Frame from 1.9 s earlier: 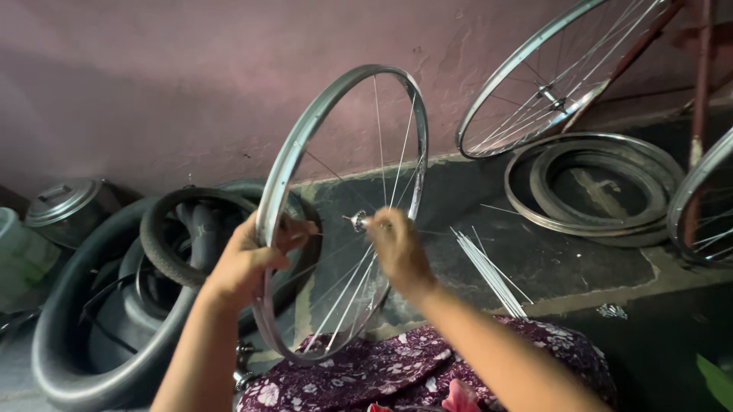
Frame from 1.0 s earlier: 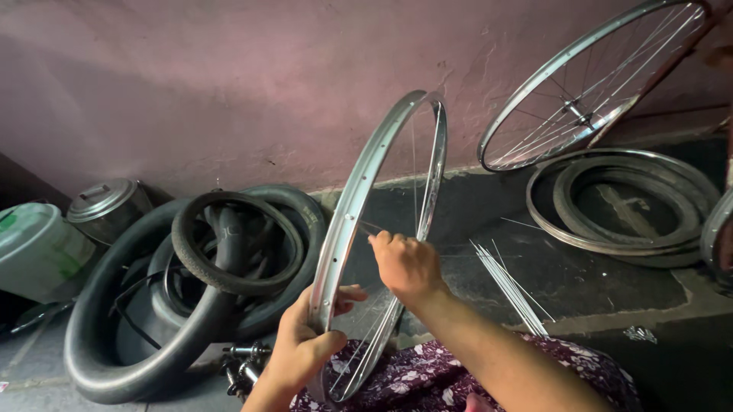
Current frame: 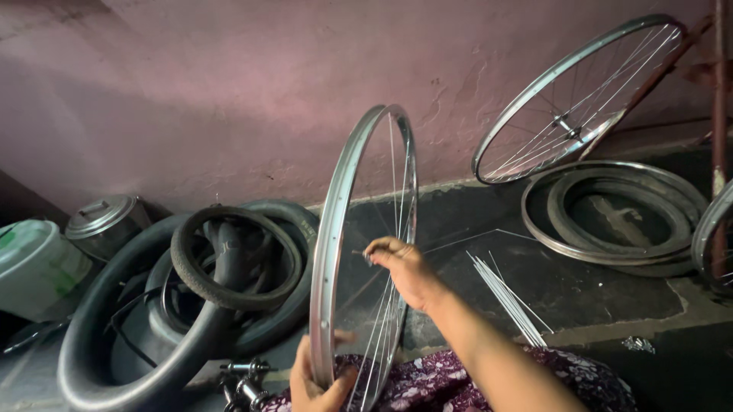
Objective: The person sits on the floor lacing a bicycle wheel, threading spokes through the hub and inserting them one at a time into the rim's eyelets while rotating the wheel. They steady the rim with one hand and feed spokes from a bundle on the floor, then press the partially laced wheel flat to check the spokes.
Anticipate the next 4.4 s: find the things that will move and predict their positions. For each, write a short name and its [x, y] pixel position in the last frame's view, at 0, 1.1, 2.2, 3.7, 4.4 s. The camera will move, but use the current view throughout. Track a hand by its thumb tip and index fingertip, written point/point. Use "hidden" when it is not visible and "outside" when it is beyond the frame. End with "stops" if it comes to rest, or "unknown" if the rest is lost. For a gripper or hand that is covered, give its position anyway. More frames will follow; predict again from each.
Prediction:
partially laced silver bicycle wheel: [369, 257] [336, 257] [365, 248] [398, 267] [396, 269]
left hand: [353, 370]/[339, 329] [282, 306]/[268, 283] [328, 323]/[335, 289] [441, 309]/[448, 312] [440, 289]/[448, 291]
right hand: [374, 253]/[368, 249] [654, 357]/[657, 342] [656, 347]/[652, 342] outside [482, 313]/[479, 297]

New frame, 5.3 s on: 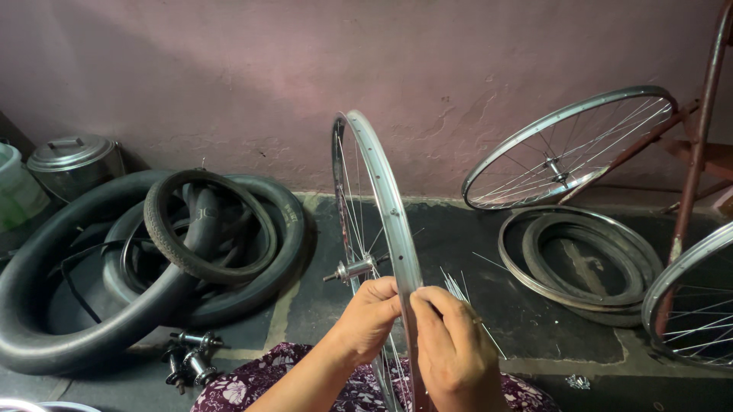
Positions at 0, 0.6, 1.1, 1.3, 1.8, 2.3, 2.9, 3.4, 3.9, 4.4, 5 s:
right hand: [423, 310]/[418, 294] [420, 306]/[418, 291] [417, 313]/[413, 295] [420, 312]/[415, 295] [413, 310]/[413, 294] [422, 304]/[426, 291] [425, 329]/[415, 307] [434, 338]/[414, 313] [423, 360]/[456, 324] [429, 369]/[457, 335] [431, 371]/[458, 340]

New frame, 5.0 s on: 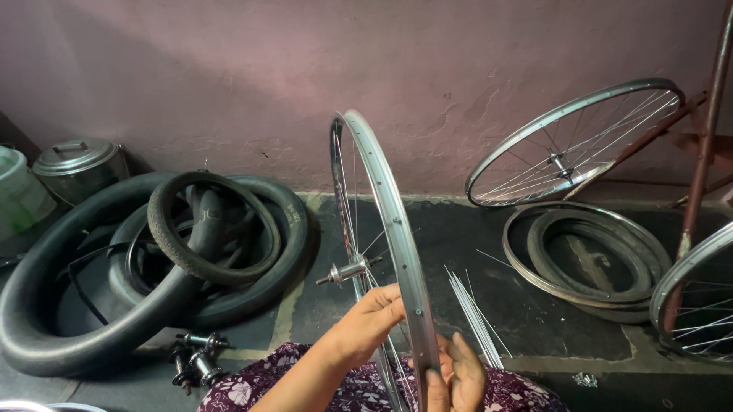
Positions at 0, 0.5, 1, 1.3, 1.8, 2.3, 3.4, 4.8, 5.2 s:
partially laced silver bicycle wheel: [373, 268] [375, 267] [368, 258] [338, 245] [347, 235] [352, 233] [357, 250] [336, 260] [334, 254]
left hand: [412, 303]/[425, 309] [409, 309]/[423, 302] [367, 289]/[377, 256] [301, 295]/[311, 247] [262, 259]/[277, 230] [280, 250]/[306, 214] [307, 320]/[326, 282] [287, 376]/[285, 338] [273, 342]/[263, 291]
right hand: [436, 371]/[463, 339] [436, 372]/[462, 341] [389, 358]/[418, 310] [368, 330]/[368, 307] [367, 309]/[354, 280] [350, 328]/[335, 307] [364, 228]/[376, 240] [457, 354]/[454, 337] [600, 396]/[605, 387]

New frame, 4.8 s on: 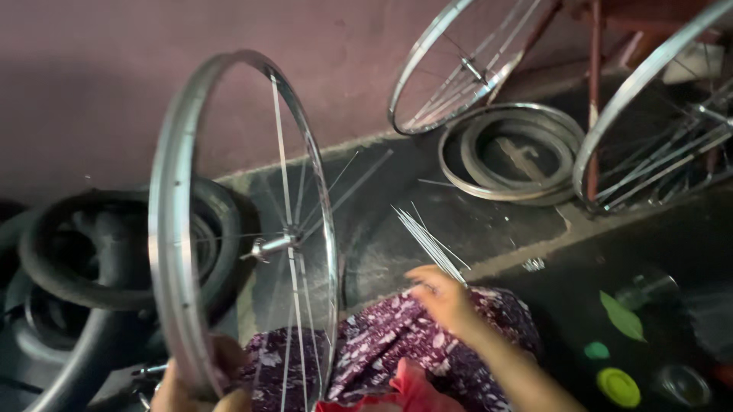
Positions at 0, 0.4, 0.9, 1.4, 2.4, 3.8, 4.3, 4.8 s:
partially laced silver bicycle wheel: [261, 244] [263, 236] [253, 232] [254, 227] [334, 222] [298, 243] [288, 247] [285, 250]
small silver spoke nipple: hidden hidden hidden [543, 270] hidden hidden [434, 278] hidden
left hand: [245, 380]/[231, 344] [222, 351]/[193, 303] [153, 293]/[172, 295] [164, 299]/[159, 280] [351, 296]/[370, 260] [341, 276]/[348, 284] [333, 266]/[346, 266] [335, 253]/[346, 247]
right hand: [416, 288]/[410, 274] [548, 275]/[551, 266] [533, 261]/[535, 248] [541, 258]/[550, 255] [378, 376]/[373, 372] [381, 394]/[376, 390] [443, 285]/[433, 272] [352, 265]/[337, 249]

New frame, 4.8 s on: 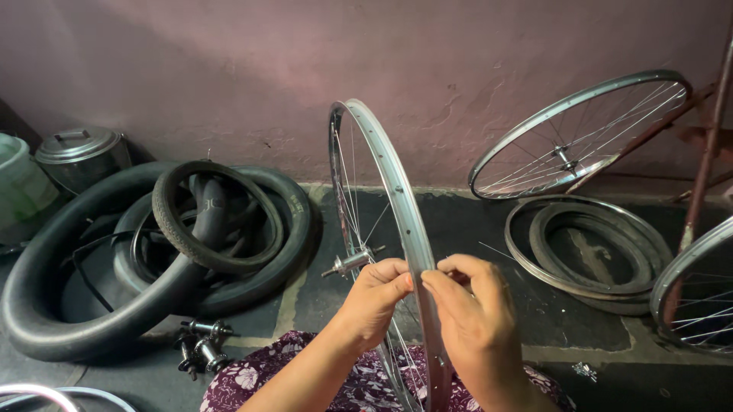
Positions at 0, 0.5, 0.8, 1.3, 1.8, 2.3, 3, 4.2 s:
right hand: [435, 290]/[431, 271] [424, 284]/[426, 269] [421, 285]/[418, 268] [421, 283]/[421, 267] [425, 300]/[415, 277] [430, 305]/[419, 278] [405, 377]/[439, 338] [408, 378]/[452, 346]

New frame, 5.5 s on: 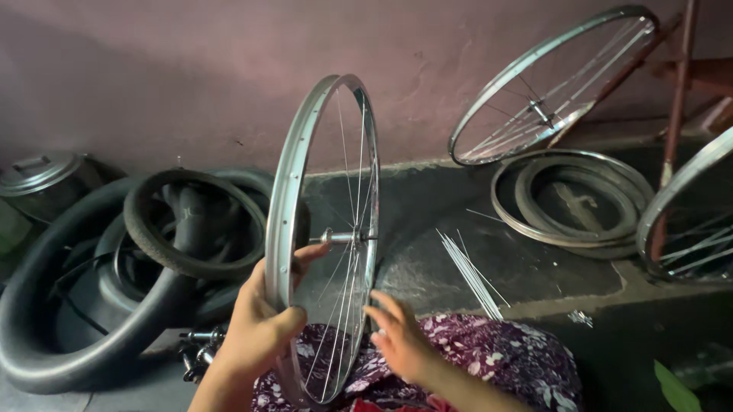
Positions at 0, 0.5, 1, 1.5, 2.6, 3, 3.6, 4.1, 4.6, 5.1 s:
partially laced silver bicycle wheel: [332, 238] [361, 234] [348, 211] [346, 218] [355, 223] [354, 222] [353, 222] [354, 223] [357, 225] [365, 226]
thin steel spoke: hidden hidden hidden [410, 169] [456, 239] [420, 277] [447, 253] [445, 268] [347, 191] [355, 198]
left hand: [298, 318]/[308, 254] [302, 299]/[318, 239] [270, 227]/[283, 190] [263, 252]/[280, 210] [281, 265]/[297, 220] [286, 268]/[302, 217] [290, 270]/[305, 223] [292, 273]/[308, 219] [299, 289]/[317, 234] [307, 298]/[322, 250]
right hand: [373, 335]/[366, 303] [381, 309]/[376, 284] [339, 318]/[335, 303] [404, 192]/[410, 170] [427, 234]/[422, 233] [401, 259]/[399, 257] [423, 246]/[424, 247] [416, 258]/[418, 253] [366, 221]/[349, 189] [368, 226]/[359, 206]

